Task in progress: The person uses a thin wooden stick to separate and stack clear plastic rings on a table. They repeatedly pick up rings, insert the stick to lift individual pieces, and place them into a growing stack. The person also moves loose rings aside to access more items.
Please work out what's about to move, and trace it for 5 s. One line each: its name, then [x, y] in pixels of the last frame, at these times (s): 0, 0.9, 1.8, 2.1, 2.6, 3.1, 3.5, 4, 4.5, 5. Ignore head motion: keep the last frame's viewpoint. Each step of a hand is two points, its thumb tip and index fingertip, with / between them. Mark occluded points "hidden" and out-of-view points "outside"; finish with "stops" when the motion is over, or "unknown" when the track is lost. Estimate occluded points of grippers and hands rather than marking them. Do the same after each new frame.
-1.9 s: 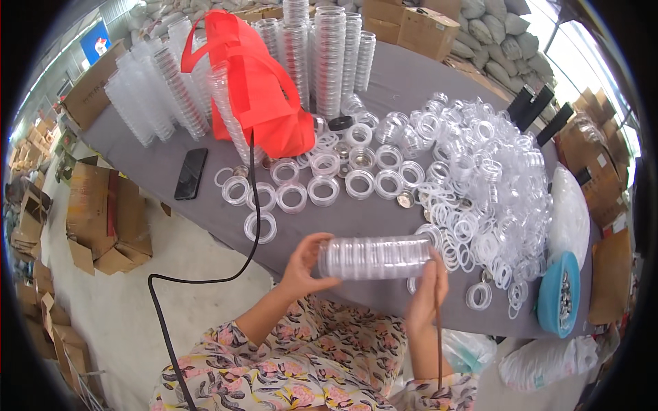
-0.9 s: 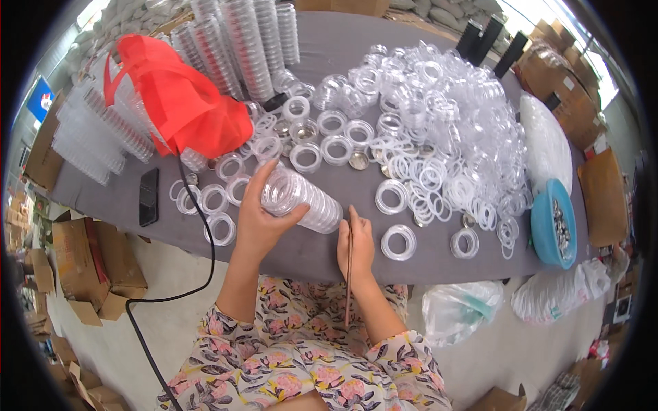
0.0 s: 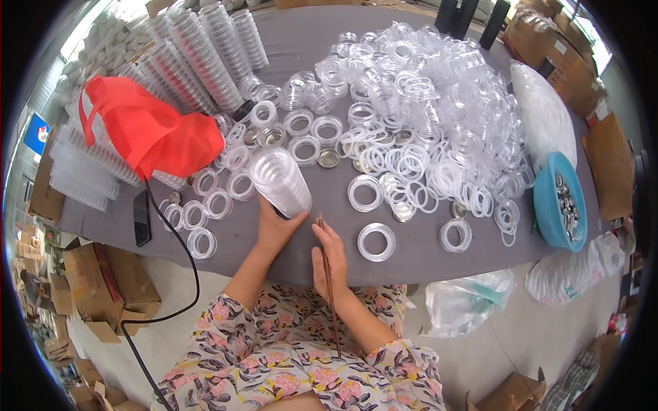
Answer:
thin brown wooden stick: [330, 288] [341, 289] [382, 237] [396, 237] [390, 234] [405, 234] [394, 245] [394, 255] [376, 223] [395, 268]
tall stack of clear plastic rings: [281, 182] [283, 148] stops
clear plastic ring: [242, 185] [252, 185] [324, 250] [325, 249] [322, 249] [322, 249] [321, 249] [320, 250] [317, 250] [312, 248]
left hand: [306, 211]/[273, 181] [257, 204]/[257, 189] [329, 269]/[310, 230] [327, 272]/[310, 262] [328, 269]/[303, 232] [328, 270]/[309, 249] [325, 271]/[309, 247] [327, 272]/[305, 232] [326, 268]/[304, 230] [227, 248]/[209, 234]
right hand: [317, 247]/[316, 226] [322, 246]/[316, 235] [311, 231]/[319, 247] [333, 235]/[340, 252] [322, 218]/[335, 230] [341, 229]/[346, 250] [330, 239]/[338, 256] [325, 227]/[339, 238] [299, 225]/[311, 234] [339, 242]/[351, 257]

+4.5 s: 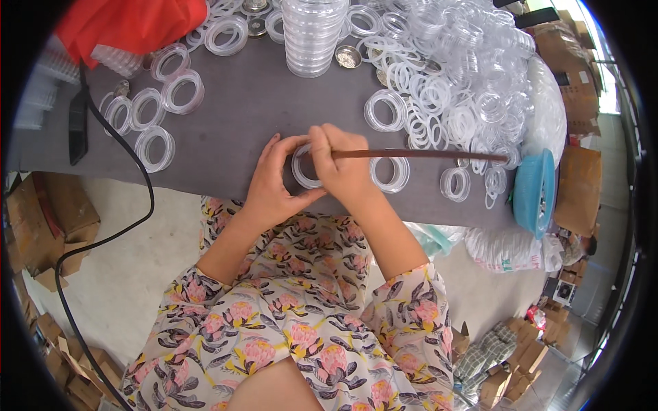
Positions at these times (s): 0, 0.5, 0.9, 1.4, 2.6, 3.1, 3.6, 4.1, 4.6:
thin brown wooden stick: [409, 153] [415, 209] [434, 209] [415, 201] [421, 192] [447, 197] [456, 214] [428, 176] [450, 200]
clear plastic ring: [154, 148] [154, 148] [301, 162] [313, 166] [310, 159] [310, 159] hidden hidden hidden
clear plastic ring: [182, 91] [182, 91] [182, 91] [182, 91] [182, 91] [268, 122] [315, 154] [315, 157] [319, 152]
left hand: [319, 190]/[302, 138] [189, 156]/[167, 137] [290, 193]/[304, 186] [325, 195]/[303, 136] [304, 178]/[278, 120] [263, 161]/[274, 148] [310, 191]/[314, 154] [328, 188]/[309, 126] [333, 185]/[313, 123]
right hand: [307, 132]/[317, 146] [350, 162]/[359, 183] [383, 156]/[370, 171] [336, 166]/[334, 187] [325, 157]/[337, 175] [384, 147]/[374, 173] [384, 156]/[377, 182] [319, 123]/[334, 144] [347, 141]/[364, 166]

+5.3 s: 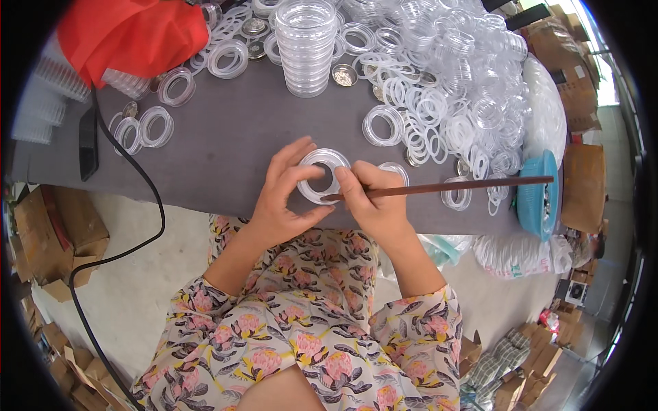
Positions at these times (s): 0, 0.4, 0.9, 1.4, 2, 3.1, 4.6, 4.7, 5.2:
thin brown wooden stick: [437, 188] [424, 226] [408, 245] [423, 158] [422, 184] [427, 180] [456, 237] [456, 238] [432, 176]
clear plastic ring: [155, 126] [155, 126] [155, 126] [155, 126] [155, 126] [155, 126] [322, 171] stops
left hand: [329, 206]/[321, 170] [333, 213]/[317, 148] [331, 209]/[314, 149] [322, 183]/[303, 130] [330, 183]/[312, 128] unknown
right hand: [337, 172]/[351, 191] [331, 200]/[346, 201] [325, 209]/[339, 207] [367, 134]/[338, 162] [419, 145]/[377, 185] [423, 136]/[384, 182] [488, 214]/[432, 234] [490, 216]/[433, 238] [419, 129]/[379, 183]

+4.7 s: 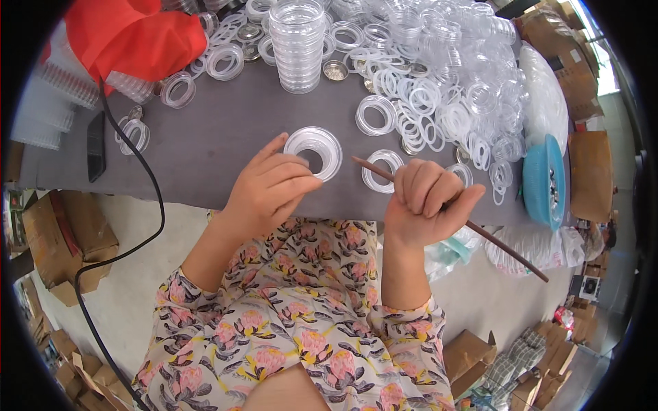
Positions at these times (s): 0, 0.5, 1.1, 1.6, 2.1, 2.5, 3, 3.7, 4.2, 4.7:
thin brown wooden stick: [452, 214] [418, 147] [401, 99] [432, 165] [463, 193] [452, 182] [436, 169] [468, 137] [465, 97] [470, 175]
clear plastic ring: [134, 137] [134, 137] [134, 137] [134, 137] [306, 147] [323, 145] [323, 152] [324, 153] [324, 154] [320, 150]
left hand: [302, 194]/[316, 179] [329, 187]/[305, 126] [332, 182]/[307, 124] [180, 134]/[150, 120] [289, 173]/[307, 159] [310, 180]/[331, 167] [342, 187]/[318, 123] [342, 186]/[316, 123] [341, 184]/[314, 123] [197, 106]/[183, 88]
right hand: [486, 188]/[428, 216] [398, 101]/[365, 160] [369, 67]/[348, 137] [444, 119]/[395, 167] [491, 157]/[428, 187] unknown

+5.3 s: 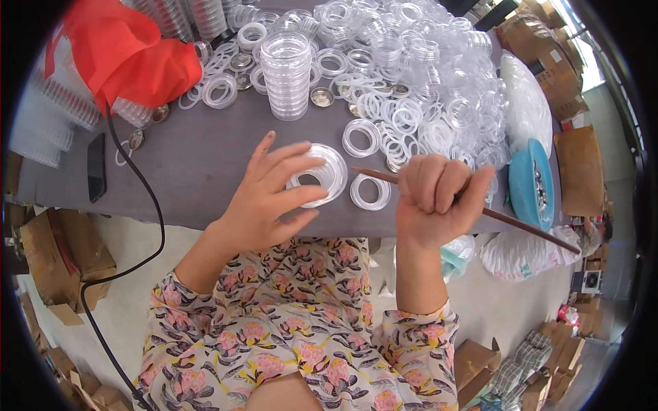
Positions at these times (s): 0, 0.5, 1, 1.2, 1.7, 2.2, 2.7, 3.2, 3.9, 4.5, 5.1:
thin brown wooden stick: [468, 206] [427, 155] [413, 139] [426, 165] [448, 188] [451, 189] [474, 132] [431, 180] [443, 188] [481, 204] [469, 144]
clear plastic ring: [219, 90] [219, 90] [219, 90] [219, 90] [264, 115] [319, 169] [321, 171] [323, 169] [323, 169] hidden hidden
clear plastic ring: [262, 79] [262, 79] [262, 79] [262, 79] [262, 79] [262, 79] [262, 79] [262, 79] [236, 104] [329, 157] [330, 171]
left hand: [311, 209]/[322, 177] [332, 207]/[309, 140] [337, 206]/[310, 136] [281, 159]/[256, 113] [254, 148]/[258, 138] [327, 205]/[312, 131] [337, 207]/[315, 132] [306, 174]/[284, 115] [227, 118]/[229, 111] [298, 188]/[315, 182] [345, 208]/[331, 128]
right hand: [491, 163]/[441, 209] [413, 110]/[378, 168] [401, 94]/[371, 160] [445, 120]/[402, 173] [477, 152]/[430, 198] [476, 147]/[432, 202] [419, 75]/[396, 155] [447, 134]/[395, 188] [471, 148]/[420, 197] [537, 182]/[477, 219] [450, 80]/[405, 159]

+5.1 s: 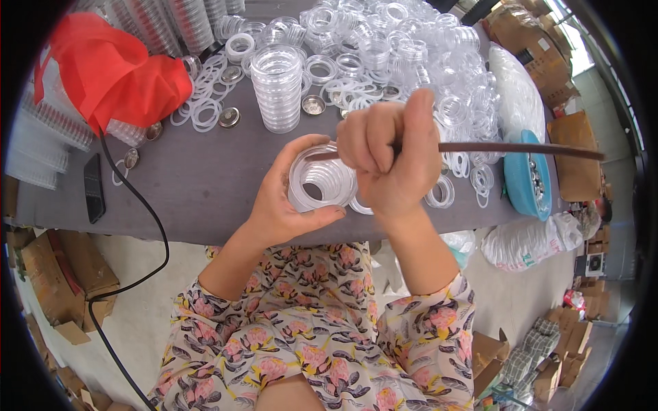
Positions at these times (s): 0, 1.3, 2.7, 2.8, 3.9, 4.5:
thin brown wooden stick: [455, 147] [457, 133] [318, 175] [319, 175] [333, 210] [422, 256]
stack of clear plastic rings: hidden [318, 176] [238, 184] [240, 182] [164, 115] [164, 115]
clear plastic ring: [351, 142] [351, 142] [351, 142] [351, 142] [351, 142] [311, 207]
left hand: [340, 214]/[322, 137] [336, 201]/[313, 136] [274, 200]/[222, 150] [274, 200]/[224, 153] [234, 178]/[224, 165] [302, 225]/[311, 215]
right hand: [434, 86]/[394, 166] [412, 70]/[389, 156] [300, 192]/[289, 187] [301, 195]/[290, 190] [311, 213]/[295, 234] [434, 236]/[385, 262]

